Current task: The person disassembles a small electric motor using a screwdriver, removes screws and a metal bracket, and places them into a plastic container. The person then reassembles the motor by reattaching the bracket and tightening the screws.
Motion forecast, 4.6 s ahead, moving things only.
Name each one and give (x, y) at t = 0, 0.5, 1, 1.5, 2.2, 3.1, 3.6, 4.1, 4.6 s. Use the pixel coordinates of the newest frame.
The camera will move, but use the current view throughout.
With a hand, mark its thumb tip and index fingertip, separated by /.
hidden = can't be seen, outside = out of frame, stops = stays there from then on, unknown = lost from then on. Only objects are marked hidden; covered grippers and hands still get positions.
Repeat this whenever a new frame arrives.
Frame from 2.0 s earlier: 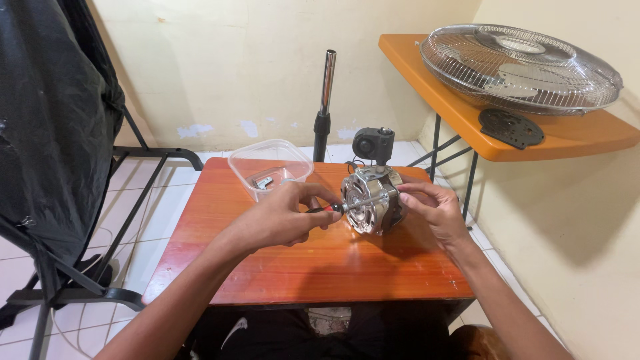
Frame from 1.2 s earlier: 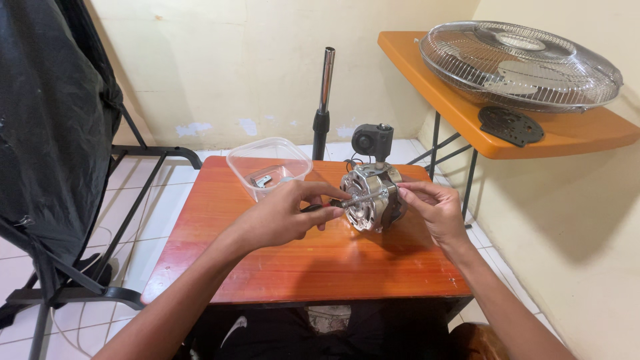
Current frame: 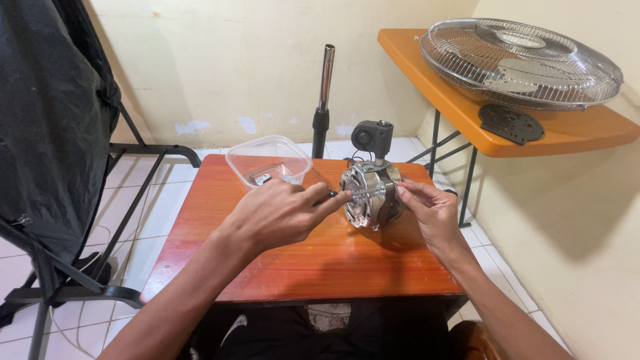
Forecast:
left hand: (316, 208)/(348, 190) (335, 214)/(337, 193) (339, 215)/(349, 198) (326, 212)/(347, 195) (330, 215)/(350, 196) (341, 218)/(354, 199) (329, 223)/(345, 200) (326, 212)/(337, 195) (333, 210)/(336, 194)

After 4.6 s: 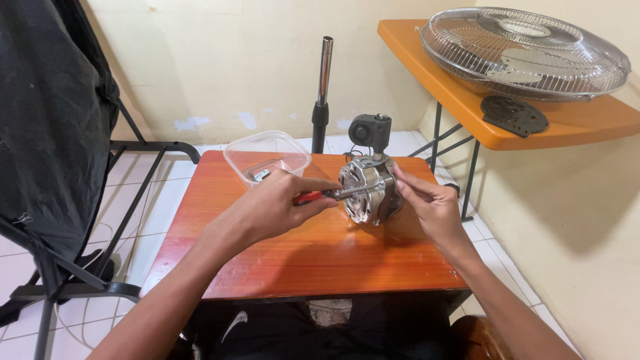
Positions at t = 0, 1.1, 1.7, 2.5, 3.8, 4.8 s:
screwdriver with red and black handle: (332, 194) (332, 194) (329, 194) (240, 138) (249, 150) (253, 158)
left hand: (332, 205)/(335, 189) (329, 205)/(335, 183) (331, 207)/(333, 189) (259, 159)/(240, 129) (254, 165)/(242, 135) (258, 168)/(247, 135)
right hand: (401, 188)/(397, 169) (400, 188)/(397, 170) (411, 180)/(403, 162) (347, 185)/(334, 172) (296, 188)/(280, 179) (301, 185)/(291, 187)

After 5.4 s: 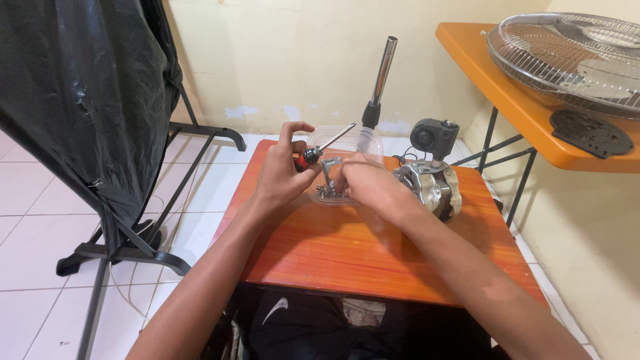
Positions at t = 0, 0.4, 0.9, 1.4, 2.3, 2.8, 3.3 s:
screwdriver with red and black handle: (312, 155) (312, 155) (313, 157) (311, 155) (397, 203) (378, 194) (305, 154)
left hand: (316, 163)/(308, 129) (316, 163)/(309, 130) (316, 164)/(309, 132) (311, 165)/(302, 134) (412, 211)/(419, 191) (388, 200)/(394, 183) (313, 166)/(304, 157)
right hand: (352, 192)/(341, 188) (347, 192)/(336, 189) (348, 190)/(335, 188) (346, 193)/(332, 187) (440, 195)/(422, 166) (417, 187)/(402, 167) (354, 171)/(336, 169)

